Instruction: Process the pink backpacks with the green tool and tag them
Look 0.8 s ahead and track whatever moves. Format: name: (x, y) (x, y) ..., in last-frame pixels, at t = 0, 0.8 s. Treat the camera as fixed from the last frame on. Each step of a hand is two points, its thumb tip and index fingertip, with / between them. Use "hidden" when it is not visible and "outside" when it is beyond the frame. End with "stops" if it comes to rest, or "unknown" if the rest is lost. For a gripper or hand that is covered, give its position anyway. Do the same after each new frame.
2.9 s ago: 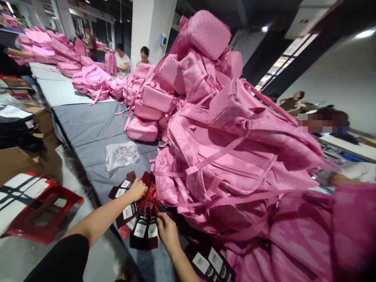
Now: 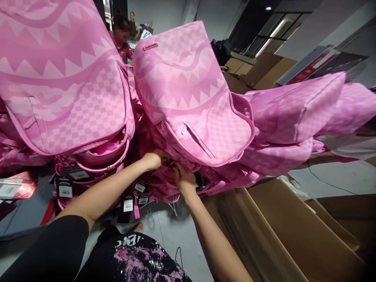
right hand: (174, 167)/(173, 163) (182, 169)/(179, 167)

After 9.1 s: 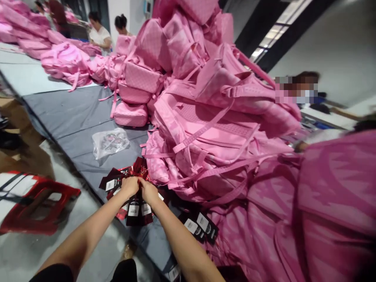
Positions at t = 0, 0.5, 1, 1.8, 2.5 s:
black hang tag with barcode and red string: (159, 197) (148, 207) outside hidden hidden
right hand: (143, 189)/(139, 181) (145, 187)/(147, 180) outside unknown

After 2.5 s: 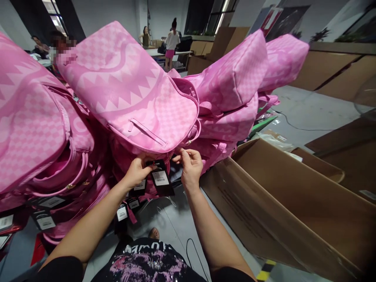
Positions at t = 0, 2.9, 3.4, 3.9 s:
left hand: (157, 168)/(156, 159) (156, 166)/(160, 165) (160, 166)/(165, 167) (158, 166)/(164, 164)
right hand: (184, 153)/(183, 153) (167, 161)/(165, 164) (170, 161)/(166, 162) (167, 159)/(164, 161)

